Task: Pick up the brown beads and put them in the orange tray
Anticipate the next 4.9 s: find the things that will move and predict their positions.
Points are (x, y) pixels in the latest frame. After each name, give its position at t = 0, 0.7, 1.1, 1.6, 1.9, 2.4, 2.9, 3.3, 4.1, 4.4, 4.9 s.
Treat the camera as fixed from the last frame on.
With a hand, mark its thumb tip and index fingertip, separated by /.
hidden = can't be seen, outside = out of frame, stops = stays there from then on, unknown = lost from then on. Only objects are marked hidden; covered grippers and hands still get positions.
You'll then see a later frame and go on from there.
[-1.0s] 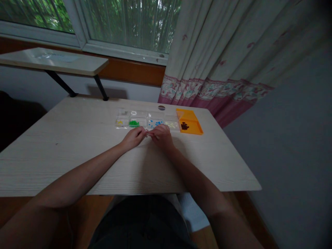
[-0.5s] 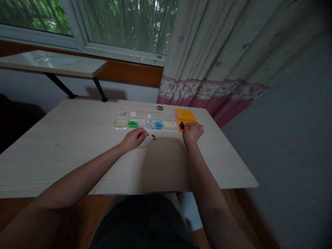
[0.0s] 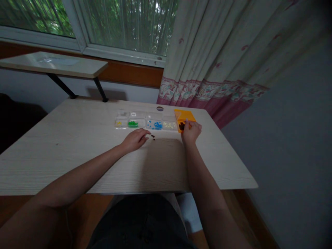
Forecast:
brown bead: (152, 136) (152, 135) (152, 134) (150, 129) (151, 129) (151, 129) (182, 124) (188, 123) hidden hidden hidden
left hand: (147, 138)/(151, 134) (151, 136)/(153, 136) (152, 135)/(151, 136) (150, 127)/(149, 133) (150, 127)/(148, 133) (151, 129)/(150, 134) (149, 130)/(150, 135) (149, 131)/(151, 133) (152, 139)/(155, 137) (153, 140)/(154, 139) (150, 131)/(149, 134)
right hand: (188, 121)/(185, 122) (173, 122)/(171, 123) (167, 122)/(166, 125) (153, 132)/(149, 127) (153, 132)/(149, 129) (153, 132)/(152, 131) (186, 123)/(186, 124) (193, 119)/(192, 119) (177, 121)/(174, 121) (176, 121)/(172, 122) (159, 128)/(155, 128)

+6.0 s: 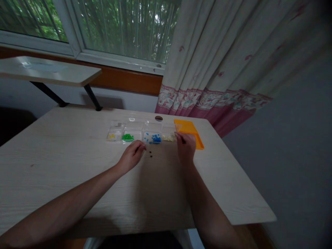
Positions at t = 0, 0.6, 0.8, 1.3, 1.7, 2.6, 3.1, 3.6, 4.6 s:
brown bead: (150, 152) (150, 152) (150, 152) (151, 152) (149, 152) (144, 145) (147, 146) (186, 136) hidden
left hand: (144, 145)/(145, 150) (144, 145)/(146, 149) (144, 147)/(147, 148) (150, 155)/(151, 152) (148, 153)/(147, 154) (145, 141)/(144, 149) (144, 142)/(143, 151) (141, 142)/(141, 152) (151, 159)/(151, 157)
right hand: (177, 135)/(175, 134) (190, 136)/(188, 135) (191, 135)/(189, 134) (169, 137)/(167, 137) (165, 138)/(163, 139) (148, 150)/(143, 147) (150, 147)/(146, 147) (188, 134)/(185, 134) (178, 134)/(177, 135)

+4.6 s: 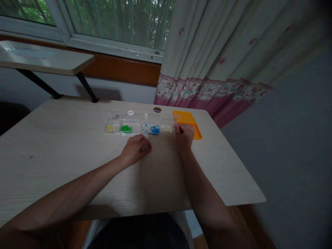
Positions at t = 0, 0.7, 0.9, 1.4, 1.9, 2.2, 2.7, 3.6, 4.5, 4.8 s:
brown bead: (150, 149) (146, 137) (145, 138) (152, 134) (185, 127) (184, 127) hidden hidden hidden hidden
left hand: (150, 149)/(150, 147) (144, 135)/(143, 140) (144, 136)/(143, 141) (143, 135)/(145, 141) (143, 135)/(145, 142) (144, 136)/(145, 142) (145, 137)/(146, 143) (123, 124)/(114, 104) (117, 137)/(116, 123) (120, 143)/(117, 125)
right hand: (177, 125)/(175, 126) (147, 140)/(145, 139) (147, 140)/(145, 138) (154, 134)/(151, 134) (189, 125)/(187, 125) (189, 126)/(187, 126) (184, 125)/(182, 125) (170, 127)/(175, 111) (167, 139)/(168, 127) (162, 144)/(168, 130)

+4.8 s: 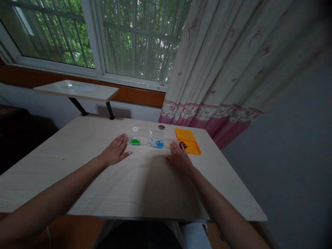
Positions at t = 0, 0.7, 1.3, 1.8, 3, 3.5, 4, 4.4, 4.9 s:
left hand: (130, 154)/(128, 138) (139, 142)/(140, 124) (140, 150)/(143, 140) stops
right hand: (165, 157)/(171, 145) (161, 137)/(159, 127) (161, 141)/(157, 137) (157, 145)/(156, 139) (195, 138)/(197, 142) (193, 139)/(196, 139) unknown

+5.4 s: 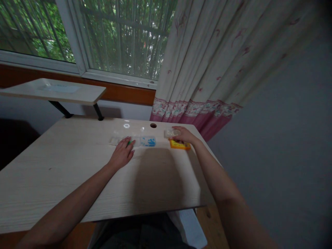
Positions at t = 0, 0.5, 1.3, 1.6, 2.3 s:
clear box of blue beads: (148, 141) (148, 141) (181, 136) (179, 134) (183, 139)
clear box of green beads: (131, 142) (131, 142) (136, 144) (137, 144) (161, 137)
small clear box of yellow beads: (115, 140) (115, 140) (115, 140) (119, 142) (128, 144)
left hand: (133, 151)/(135, 142) (133, 151)/(135, 142) (132, 151)/(138, 142) (131, 148)/(135, 140) (127, 149)/(127, 141)
right hand: (172, 139)/(172, 128) (167, 142)/(166, 129) (183, 140)/(180, 130) (173, 140)/(171, 128) (162, 143)/(161, 131)

